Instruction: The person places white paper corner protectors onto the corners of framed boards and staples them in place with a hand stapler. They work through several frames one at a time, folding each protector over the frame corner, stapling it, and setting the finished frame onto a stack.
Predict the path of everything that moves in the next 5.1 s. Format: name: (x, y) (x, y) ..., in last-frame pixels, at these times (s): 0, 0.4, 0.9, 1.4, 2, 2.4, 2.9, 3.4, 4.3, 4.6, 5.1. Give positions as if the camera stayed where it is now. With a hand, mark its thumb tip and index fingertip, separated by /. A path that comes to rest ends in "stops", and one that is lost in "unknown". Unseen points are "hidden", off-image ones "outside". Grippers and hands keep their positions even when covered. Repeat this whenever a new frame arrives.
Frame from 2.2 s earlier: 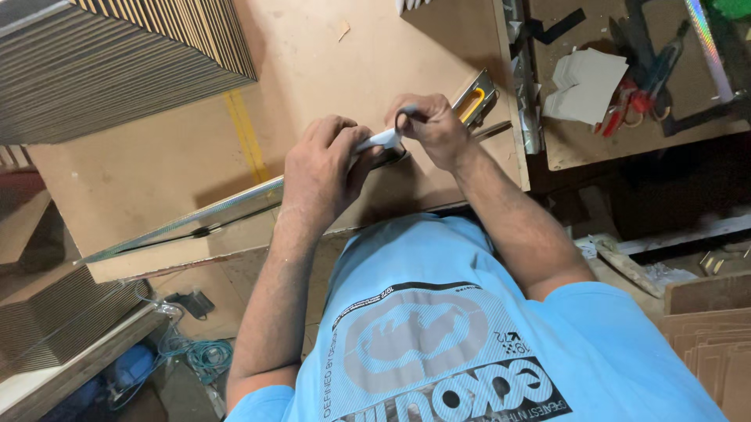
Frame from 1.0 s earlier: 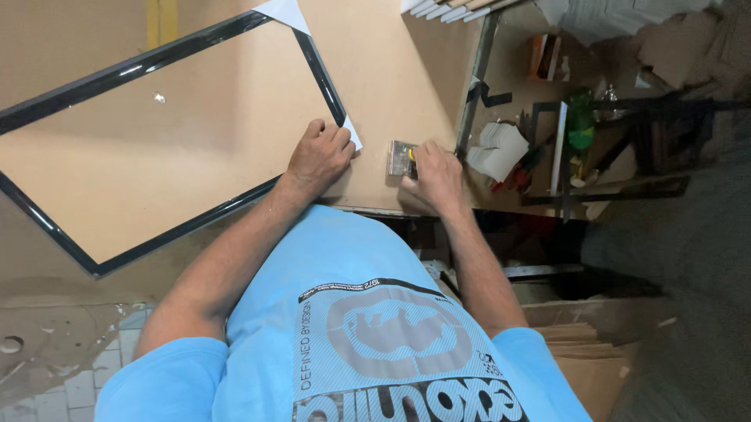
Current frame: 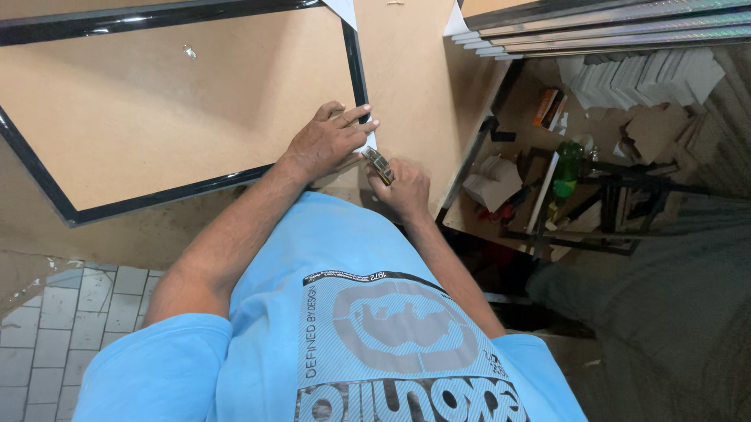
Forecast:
black picture frame with tan backing: (182, 103) (187, 99) (182, 91) (187, 82) (88, 155) (194, 157) (377, 161) (451, 127) (395, 236) (351, 283) (232, 184)
metal stapler with yellow trim: (379, 165) (383, 160) (380, 155) (407, 147) (414, 148) stops
white paper corner protector: (368, 141) (372, 133) (369, 129) (361, 127) (326, 106) (373, 121) (466, 150) hidden hidden hidden (214, 10)
white paper corner protector: hidden hidden hidden hidden hidden hidden (473, 181) (539, 110) (476, 177) (477, 282) (368, 216)
left hand: (363, 159)/(363, 143) (368, 151)/(369, 134) (365, 146)/(371, 126) (101, 117)/(7, 103) (44, 222)/outside unknown
right hand: (364, 167)/(386, 176) (366, 160)/(387, 166) (361, 151)/(383, 157) (385, 150)/(413, 138) (314, 137)/(305, 108) (432, 166)/(456, 143) (482, 178)/(484, 173) (547, 161)/(560, 141) (471, 143)/(444, 147) (399, 159)/(371, 167) (320, 136)/(317, 92)

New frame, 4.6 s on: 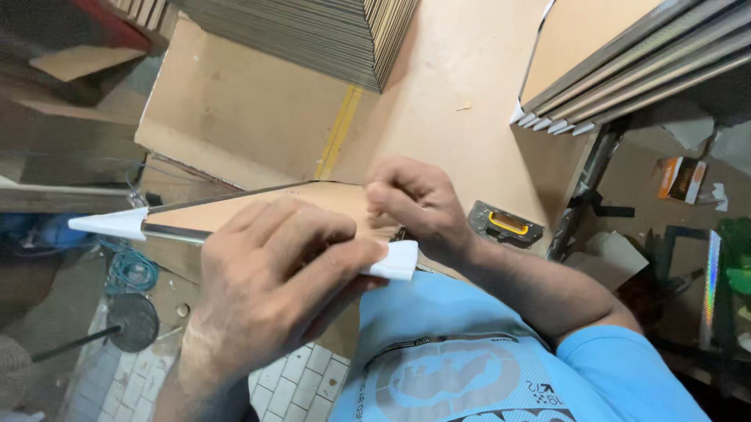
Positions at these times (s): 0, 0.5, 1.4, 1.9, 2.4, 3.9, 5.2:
black picture frame with tan backing: (264, 211) (320, 234) (340, 211) (341, 213) (339, 206) (651, 76) outside
metal stapler with yellow trim: (505, 225) (505, 225) (481, 242) (454, 244) (478, 234) (517, 226) (517, 226)
white paper corner protector: (397, 260) (420, 272) (426, 233) (425, 234) (423, 233) hidden hidden
left hand: (379, 278)/(381, 243) (411, 306)/(406, 307) (434, 245)/(424, 232) (430, 249)/(421, 234) (417, 273)/(403, 230) (285, 153)/(279, 135) (337, 212)/(314, 160)
right hand: (389, 192)/(380, 204) (400, 213)/(392, 178) (473, 254)/(494, 250) (440, 255)/(465, 255) (461, 247)/(478, 236) (689, 165)/outside (443, 86)/(449, 59)

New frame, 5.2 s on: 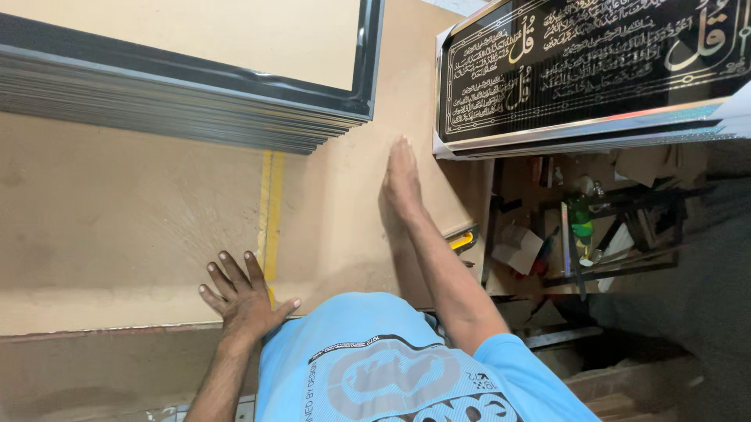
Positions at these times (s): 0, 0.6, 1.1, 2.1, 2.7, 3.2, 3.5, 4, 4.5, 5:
black picture frame with tan backing: (188, 35) (188, 35) outside (288, 310) (341, 288) (430, 326) (408, 325) (422, 323) (428, 327) (426, 348)
white paper corner protector: hidden hidden hidden hidden hidden (523, 265) (522, 266) (476, 266) (469, 265) (475, 294)
left hand: (301, 303)/(244, 252) (277, 135)/(301, 105) (338, 128)/(350, 117) (278, 397)/(291, 362) (302, 308)/(300, 299) (471, 294)/(478, 288) (464, 284)/(473, 277) (480, 287)/(479, 265) (480, 280)/(484, 273) (478, 303)/(480, 294)
right hand: (388, 154)/(388, 127) (374, 251)/(366, 241) (388, 268)/(381, 259) (447, 255)/(439, 237) (517, 271)/(549, 252) (529, 264)/(527, 258) (530, 269)/(528, 266) (474, 274)/(480, 269) (461, 268)/(467, 263) (470, 280)/(463, 287)

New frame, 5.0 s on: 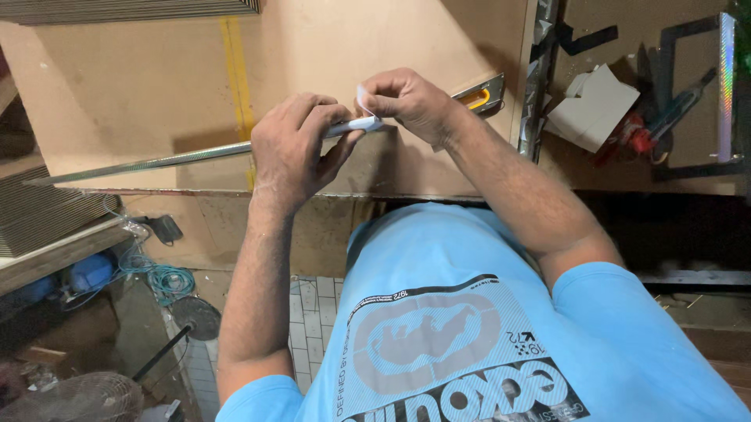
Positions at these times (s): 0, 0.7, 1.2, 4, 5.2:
black picture frame with tan backing: (199, 156) (257, 158) (249, 158) (91, 158) outside
metal stapler with yellow trim: (479, 100) (472, 126) (448, 140) (426, 120) (426, 120)
white paper corner protector: (361, 121) (393, 121) (388, 118) (234, 100) hidden
white paper corner protector: hidden hidden hidden (571, 122) (554, 31)
left hand: (357, 131)/(340, 110) (392, 145)/(388, 142) (398, 140)/(385, 121) (26, 159)/outside outside
right hand: (360, 103)/(364, 118) (460, 153)/(467, 118) (435, 153)/(460, 152) (587, 122)/(587, 124) (577, 63)/(584, 63)

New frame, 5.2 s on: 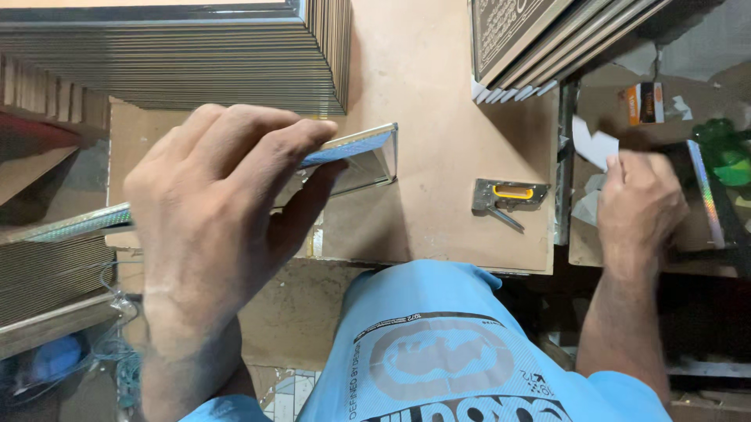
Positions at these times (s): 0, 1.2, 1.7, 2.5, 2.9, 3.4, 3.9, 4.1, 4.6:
black picture frame with tan backing: (282, 176) (246, 225) (338, 275) (333, 250) (339, 254) (336, 258) (342, 243) (361, 221) (405, 183)
metal stapler with yellow trim: (508, 198) (508, 198) (508, 198) (477, 230) (443, 243) (451, 244) (501, 210) (525, 191) (532, 189)
white paper corner protector: (594, 144) (381, 203) (426, 279) (420, 241) (417, 241) (416, 248) (443, 224) (455, 213) (488, 192)
left hand: (328, 160)/(322, 125) (380, 216)/(359, 190) (409, 316)/(412, 284) (430, 252)/(419, 243) (428, 252)/(417, 238) (425, 255)/(405, 246) (325, 265)/(293, 264) (339, 239)/(325, 232) (433, 185)/(411, 190)
right hand: (614, 165)/(618, 165) (402, 197)/(390, 185) (382, 238)/(375, 245) (476, 242)/(485, 232) (433, 257)/(452, 246) (440, 256)/(461, 247) (445, 252)/(428, 235) (476, 218)/(477, 192) (591, 202)/(605, 187)

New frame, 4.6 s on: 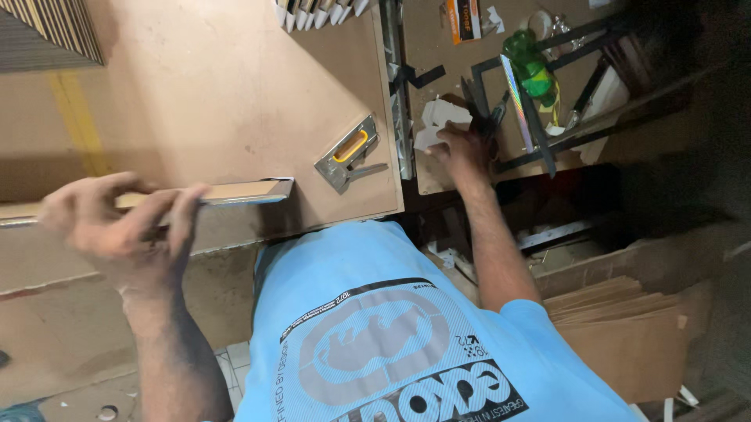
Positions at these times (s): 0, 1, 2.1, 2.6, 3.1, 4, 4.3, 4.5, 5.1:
black picture frame with tan backing: (153, 199) (49, 187) (114, 207) (144, 189) (139, 194) (142, 190) (154, 187) (133, 190) (88, 229)
metal stapler with yellow trim: (349, 154) (349, 154) (360, 159) (363, 190) (336, 174) (356, 166) (373, 166) stops
white paper corner protector: (285, 179) hidden (265, 107) (223, 63) (228, 59) (224, 51) (231, 53) (226, 51) hidden
white paper corner protector: (429, 138) (260, 147) (298, 161) (309, 157) (309, 154) (309, 154) (313, 158) (307, 155) (168, 160)
white paper corner protector: hidden hidden hidden hidden hidden hidden hidden (458, 137) (458, 100)
left hand: (199, 191)/(170, 204) (256, 161)/(238, 115) (278, 190)/(284, 169) (319, 170)/(308, 164) (319, 170)/(308, 155) (260, 221)/(224, 186) (126, 298)/(86, 275) (99, 301)/(58, 272) (35, 299)/outside
right hand: (421, 145)/(432, 127) (284, 168)/(292, 158) (348, 170)/(356, 143) (375, 199)/(380, 190) (338, 185)/(352, 178) (343, 175)/(364, 164) (426, 150)/(461, 116) (457, 155)/(465, 126) (470, 109)/(477, 107)

